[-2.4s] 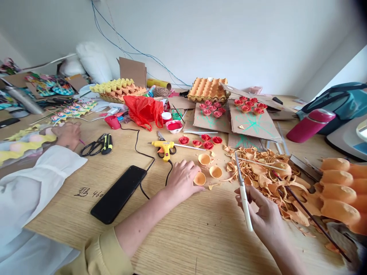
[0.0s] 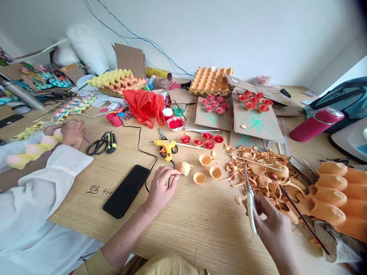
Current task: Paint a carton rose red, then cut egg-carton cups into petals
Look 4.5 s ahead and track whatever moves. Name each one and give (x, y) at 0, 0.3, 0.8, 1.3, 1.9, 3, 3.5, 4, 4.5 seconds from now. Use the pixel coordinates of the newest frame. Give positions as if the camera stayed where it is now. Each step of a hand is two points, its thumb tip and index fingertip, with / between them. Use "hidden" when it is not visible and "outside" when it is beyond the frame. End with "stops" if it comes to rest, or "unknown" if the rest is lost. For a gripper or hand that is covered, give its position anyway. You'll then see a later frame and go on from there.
white-handled scissors: (250, 196) (248, 195) (247, 196) (246, 197) (237, 191) (240, 179) (239, 179) (234, 181) (242, 180)
round orange egg-carton cup: (200, 178) (200, 178) (200, 178) (200, 178) (200, 178) (194, 173) stops
orange egg-carton cup piece: (184, 168) (186, 168) (187, 170) (187, 173) (222, 206) (226, 192) (225, 194) (223, 196) (217, 188)
left hand: (176, 176)/(180, 176) (177, 175)/(182, 171) (179, 173)/(192, 166) (188, 177)/(188, 167) (226, 220)/(220, 201) (196, 181)/(194, 166) (220, 202)/(220, 177) (224, 205)/(225, 189) (219, 196)/(218, 174)
right hand: (244, 203)/(248, 209) (241, 201)/(243, 202) (244, 202)/(248, 211) (241, 204)/(241, 206) (227, 208)/(229, 198) (232, 190)/(233, 183) (232, 192)/(234, 184) (229, 195)/(230, 184) (231, 191)/(233, 183)

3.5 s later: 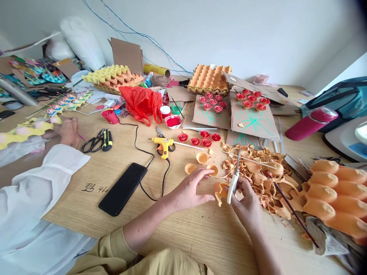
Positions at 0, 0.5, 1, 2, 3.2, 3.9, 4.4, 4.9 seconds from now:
white-handled scissors: (235, 176) (230, 179) (238, 177) (224, 186) (221, 188) (215, 190) (218, 193) (218, 192)
orange egg-carton cup piece: (221, 192) (219, 193) (214, 185) (195, 174) (200, 165) (204, 172) (208, 180) (208, 180)
left hand: (215, 200)/(216, 174) (220, 203)/(221, 187) (214, 193)/(215, 171) (190, 173)/(204, 169) (196, 172)/(194, 163) (204, 180)/(200, 164) (209, 189)/(205, 173) (208, 189)/(205, 172)
right hand: (228, 189)/(230, 182) (225, 192)/(226, 182) (226, 189)/(229, 181) (219, 197)/(221, 195) (217, 199)/(218, 197) (213, 201)/(216, 204) (215, 204)/(216, 200) (214, 201)/(220, 205)

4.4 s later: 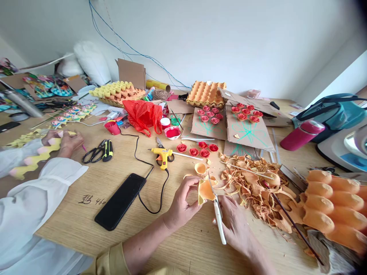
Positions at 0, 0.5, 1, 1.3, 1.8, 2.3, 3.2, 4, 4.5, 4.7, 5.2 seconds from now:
left hand: (207, 200)/(203, 183) (206, 200)/(203, 183) (202, 195)/(198, 179) (204, 198)/(201, 184) (205, 200)/(202, 186) (204, 196)/(202, 184) (208, 191)/(208, 182) (201, 185)/(205, 175) (206, 190)/(208, 181) (205, 189)/(208, 181) (203, 189)/(206, 182)
right hand: (214, 217)/(215, 212) (213, 213)/(219, 217) (214, 212)/(224, 220) (213, 212)/(221, 217) (216, 211)/(222, 218) (216, 210)/(222, 219) (219, 209)/(224, 217) (218, 209)/(222, 213) (216, 210)/(222, 213) (217, 211)/(223, 216) (217, 213)/(217, 210)

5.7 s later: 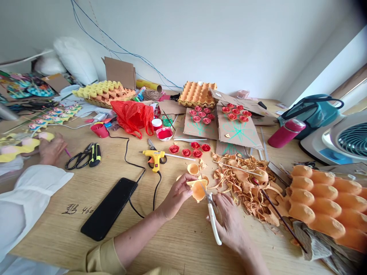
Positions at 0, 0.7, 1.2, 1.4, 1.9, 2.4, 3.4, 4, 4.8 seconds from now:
left hand: (194, 190)/(198, 183) (194, 191)/(198, 183) (197, 194)/(201, 184) (197, 193)/(200, 183) (190, 185)/(192, 181) (196, 190)/(195, 191) (197, 192)/(195, 180) (198, 200)/(199, 184) (196, 196)/(198, 184)
right hand: (209, 213)/(209, 207) (209, 213)/(216, 218) (209, 213)/(214, 213) (211, 214)/(216, 215) (210, 214)/(219, 221) (209, 215)/(216, 216) stops

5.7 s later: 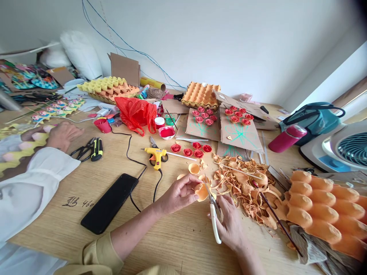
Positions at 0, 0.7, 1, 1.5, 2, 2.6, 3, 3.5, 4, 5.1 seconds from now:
orange egg-carton cup piece: (201, 192) (199, 191) (198, 190) (200, 189) (198, 190) (197, 186) (195, 185) (197, 182) (200, 190) (202, 194)
left hand: (200, 199)/(201, 187) (197, 189)/(199, 184) (196, 190)/(200, 184) (197, 187)/(199, 183) (196, 188)/(200, 184) (192, 180)/(199, 180) (189, 177)/(197, 180) (194, 187)/(198, 176) (199, 196)/(204, 183) (198, 197)/(202, 187)

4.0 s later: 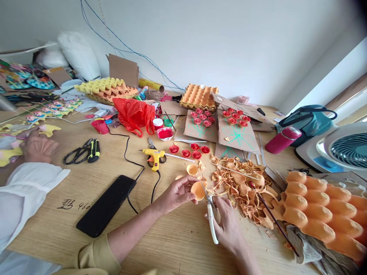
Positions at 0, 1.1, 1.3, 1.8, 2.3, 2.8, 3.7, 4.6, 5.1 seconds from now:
white-handled scissors: (210, 204) (211, 204) (211, 204) (210, 204) (210, 206) (220, 200) (244, 229) (236, 227) (235, 227)
orange egg-carton cup piece: (198, 191) (199, 195) (199, 195) (195, 190) (196, 195) (194, 190) (186, 174) (182, 172) (185, 176)
left hand: (196, 198)/(201, 184) (196, 198)/(199, 188) (195, 197)/(199, 189) (191, 186)/(196, 185) (194, 190)/(197, 190) (189, 183)/(196, 184) (189, 182)/(189, 167) (186, 179)/(186, 165) (189, 184)/(190, 169)
right hand: (208, 211)/(209, 212) (208, 212)/(213, 216) (208, 213)/(215, 218) (208, 214)/(217, 221) (207, 214)/(215, 221) (216, 206)/(221, 214) (242, 238)/(255, 250) (231, 238)/(236, 240) (231, 237)/(237, 245)

